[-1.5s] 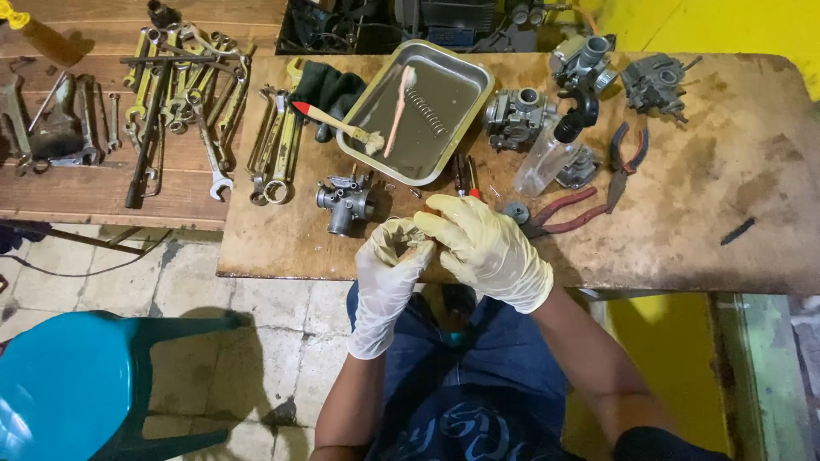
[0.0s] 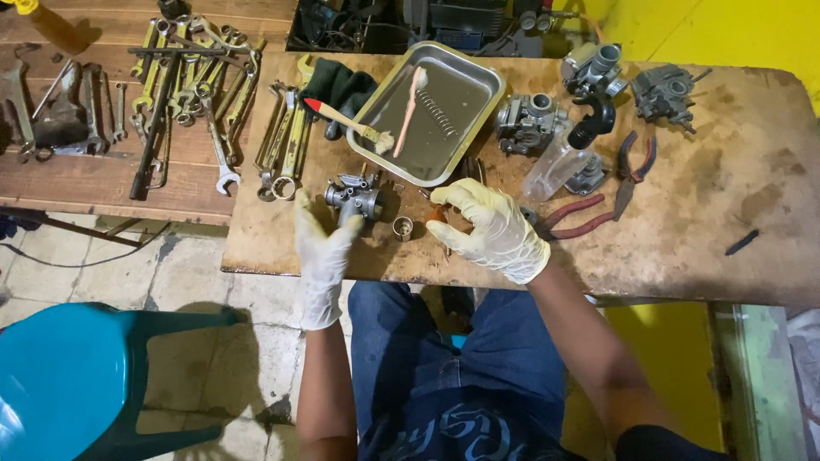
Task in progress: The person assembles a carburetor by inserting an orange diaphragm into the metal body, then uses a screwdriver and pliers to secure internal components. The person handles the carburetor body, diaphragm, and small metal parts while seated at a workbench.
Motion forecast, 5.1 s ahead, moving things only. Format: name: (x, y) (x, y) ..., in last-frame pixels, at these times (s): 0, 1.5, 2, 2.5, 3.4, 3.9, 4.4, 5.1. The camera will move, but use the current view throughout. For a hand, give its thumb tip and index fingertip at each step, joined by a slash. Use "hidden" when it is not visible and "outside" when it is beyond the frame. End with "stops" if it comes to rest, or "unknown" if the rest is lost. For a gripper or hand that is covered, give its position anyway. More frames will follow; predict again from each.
grey metal carburetor body: (352, 200) (421, 239) (416, 232) (420, 230) (426, 237) (427, 237) (424, 238) (426, 244)
orange plastic carburetor float (diaphragm): (436, 215) (446, 192) (443, 191) (438, 188) (436, 199) stops
left hand: (359, 218)/(300, 185) (441, 268)/(392, 197) (450, 256)/(383, 201) (453, 231)/(394, 203) (456, 233)/(399, 206) (467, 243)/(402, 207) (442, 228)/(385, 199) (443, 249)/(389, 217)
right hand: (431, 223)/(426, 194) (454, 191)/(461, 166) (453, 190)/(461, 173) (443, 189)/(453, 174) (447, 216)/(453, 185) (451, 209)/(455, 181) (448, 203)/(451, 176) (451, 207)/(453, 182)

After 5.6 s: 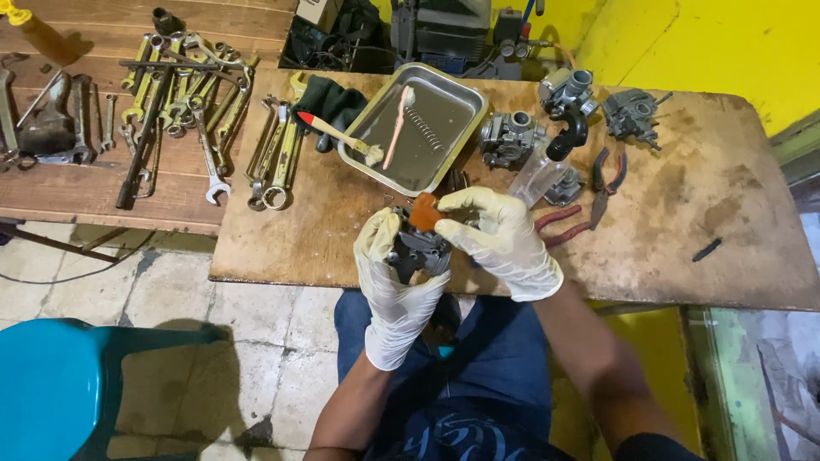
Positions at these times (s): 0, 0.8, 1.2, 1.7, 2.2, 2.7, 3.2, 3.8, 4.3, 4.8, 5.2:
grey metal carburetor body: (418, 251) (415, 258) (414, 256) (412, 259) (414, 259) (407, 258) (404, 258) (368, 255) (341, 251) (345, 250) (355, 251)
orange plastic carburetor float (diaphragm): (425, 213) (419, 240) (417, 234) (413, 230) (416, 234) (409, 234) (406, 235) (367, 235) (339, 231) (343, 230) (353, 230)
left hand: (450, 242)/(390, 217) (443, 252)/(379, 230) (450, 268)/(373, 230) (457, 287)/(369, 230) (440, 266)/(380, 234) (430, 263)/(372, 233) (423, 280)/(362, 228) (378, 276)/(337, 248) (343, 285)/(301, 264) (322, 293)/(274, 274) (329, 285)/(278, 272)
right hand: (437, 223)/(441, 201) (423, 289)/(441, 221) (421, 287)/(437, 229) (413, 301)/(434, 225) (421, 288)/(439, 225) (414, 286)/(433, 219) (416, 291)/(435, 217) (493, 205)/(505, 172) (487, 214)/(483, 207) (483, 204)/(481, 203) (483, 205)/(480, 202)

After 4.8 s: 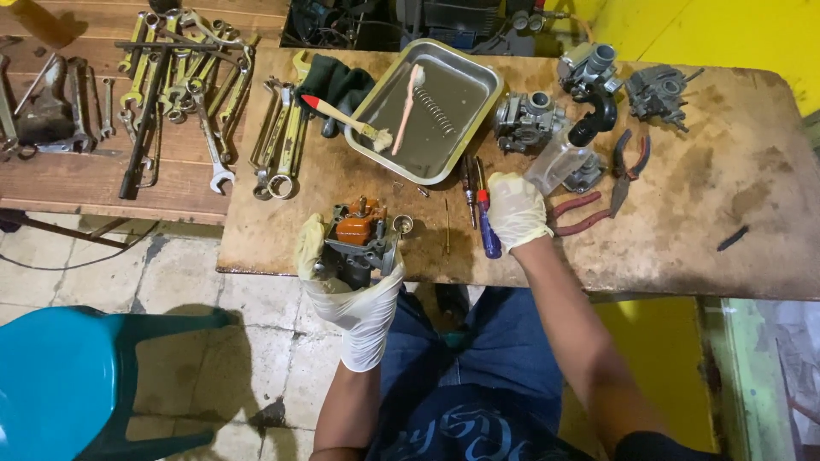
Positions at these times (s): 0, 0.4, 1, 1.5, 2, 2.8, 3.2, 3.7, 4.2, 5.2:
grey metal carburetor body: (357, 246) (368, 248) (385, 249) (456, 256) (470, 238) (474, 236) (460, 238) (454, 240) (458, 237) (459, 245)
orange plastic carburetor float (diaphragm): (355, 225) (366, 225) (384, 227) (460, 237) (478, 223) (471, 221) (455, 232) (450, 236) (455, 235) (457, 245)
left hand: (335, 290)/(286, 272) (343, 283)/(290, 270) (436, 242)/(355, 232) (471, 247)/(408, 230) (475, 232)/(432, 211) (491, 254)/(427, 218) (476, 259)/(427, 228) (467, 260)/(426, 228) (456, 261)/(431, 216) (481, 274)/(446, 207)
right hand: (499, 194)/(497, 193) (499, 195)/(496, 192) (500, 198)/(503, 198) (491, 232)/(489, 230) (497, 211)/(495, 204) (511, 202)/(501, 204) (492, 185)/(481, 186) (480, 190)/(470, 191) (479, 184)/(472, 184) (504, 221)/(505, 218)

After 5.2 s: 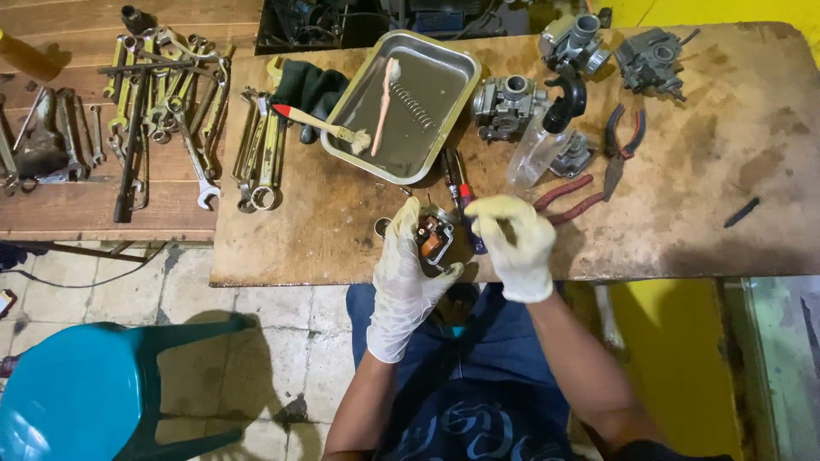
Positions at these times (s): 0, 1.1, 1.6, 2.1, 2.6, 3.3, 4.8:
orange plastic carburetor float (diaphragm): (430, 238) (442, 244) (440, 240) (443, 239) (446, 236) (447, 238) (438, 234)
left hand: (459, 266)/(415, 200) (459, 259)/(434, 206) (456, 251)/(431, 209) (455, 253)/(438, 206) (465, 251)/(438, 206) (465, 247)/(437, 207) (466, 252)/(414, 204)
right hand: (476, 210)/(477, 207) (460, 254)/(460, 254) (460, 259)/(459, 259) (458, 257)/(459, 253) (461, 273)/(460, 273) (472, 249)/(468, 250) (480, 205)/(486, 208)

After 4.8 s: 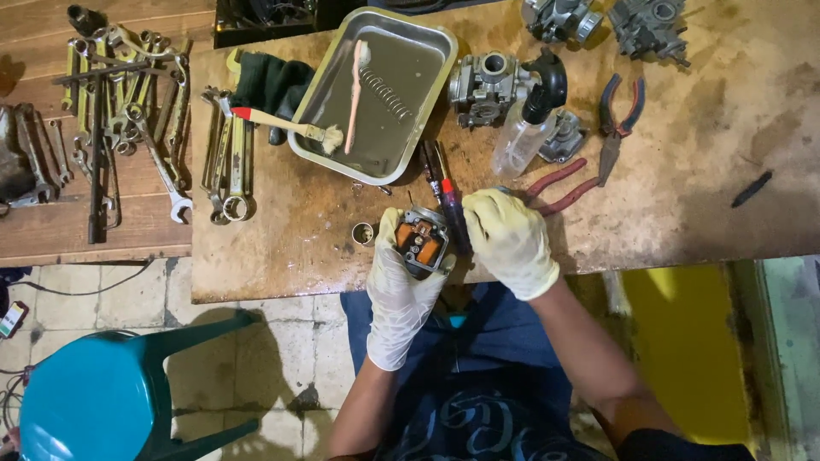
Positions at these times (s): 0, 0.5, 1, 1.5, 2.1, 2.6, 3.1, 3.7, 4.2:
left hand: (450, 257)/(389, 213) (450, 256)/(389, 213) (441, 254)/(387, 220) (441, 255)/(388, 217) (435, 252)/(388, 218) (437, 253)/(390, 215) (443, 255)/(386, 216) (440, 260)/(381, 210) (443, 268)/(366, 211)
right hand: (463, 205)/(470, 207) (479, 209)/(479, 209) (414, 262)/(431, 215) (416, 258)/(431, 217) (414, 263)/(433, 221) (414, 266)/(435, 222) (417, 261)/(429, 221) (415, 265)/(437, 218) (412, 258)/(439, 213)

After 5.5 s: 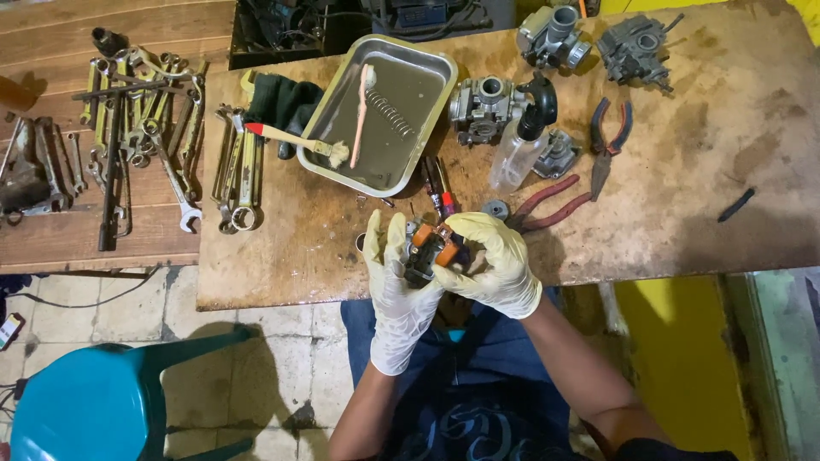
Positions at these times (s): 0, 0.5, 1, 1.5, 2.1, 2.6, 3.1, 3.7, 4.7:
right hand: (423, 264)/(452, 221) (416, 273)/(444, 224) (435, 238)/(435, 230) (433, 237)/(434, 233) (437, 234)/(437, 234) (439, 237)/(437, 231) (420, 268)/(438, 222) (413, 257)/(432, 222) (414, 260)/(419, 220)

